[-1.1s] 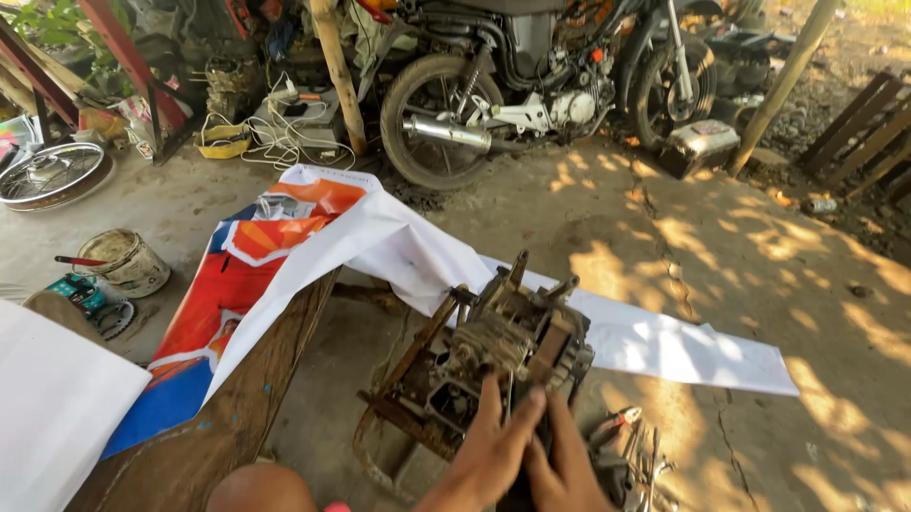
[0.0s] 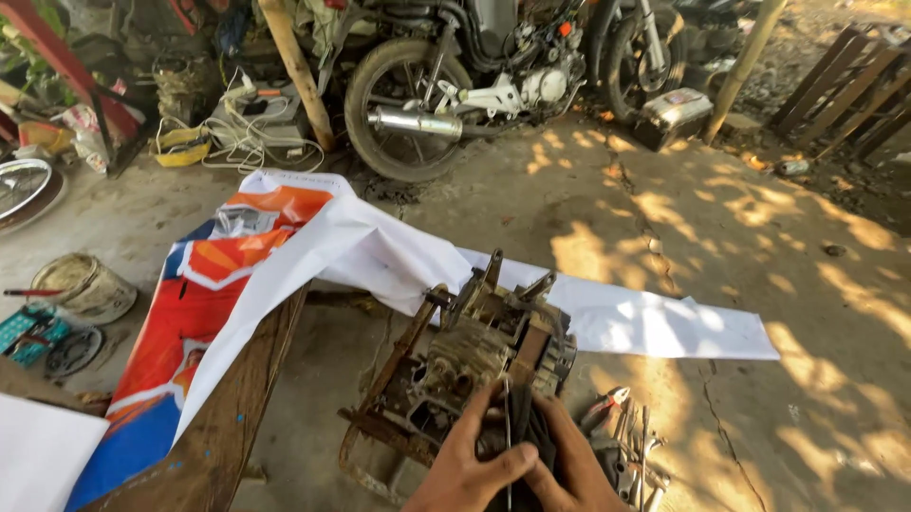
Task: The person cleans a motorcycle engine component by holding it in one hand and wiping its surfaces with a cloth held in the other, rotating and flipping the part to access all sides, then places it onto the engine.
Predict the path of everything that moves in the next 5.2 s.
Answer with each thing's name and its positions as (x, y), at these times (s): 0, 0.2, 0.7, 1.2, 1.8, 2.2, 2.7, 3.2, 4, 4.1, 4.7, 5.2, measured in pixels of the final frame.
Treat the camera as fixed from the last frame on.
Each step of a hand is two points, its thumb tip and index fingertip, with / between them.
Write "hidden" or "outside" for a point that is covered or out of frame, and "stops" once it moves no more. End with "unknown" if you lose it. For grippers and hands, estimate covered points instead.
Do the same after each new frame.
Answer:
silver metal valve cover: (503, 434) (501, 438) (517, 458) (492, 427) (530, 449) (495, 435) (470, 426) (461, 442) (463, 455) (461, 456) (474, 456) (396, 374)
black cloth: (525, 438) (526, 440) (539, 461) (514, 447) (548, 495) (528, 504) (490, 452) (493, 454) (488, 461) (489, 472) outside (547, 472)
left hand: (524, 446)/(515, 377) (529, 453)/(515, 387) outside/(542, 414) (526, 472)/(497, 372) (534, 502)/(505, 382) (515, 448)/(488, 364) (427, 402)/(486, 381) (457, 419)/(478, 391) (443, 406)/(472, 387) (440, 407)/(477, 397) (483, 446)/(469, 402) (381, 381)/(375, 368)
right hand: (527, 456)/(532, 393) (520, 464)/(526, 410) (535, 396)/(514, 410) (521, 438)/(507, 387) (534, 437)/(520, 427) (527, 419)/(498, 453) (494, 508)/(483, 469) (491, 508)/(472, 450) (492, 511)/(474, 454) outside/(471, 490) (535, 457)/(503, 482) (598, 406)/(562, 412)

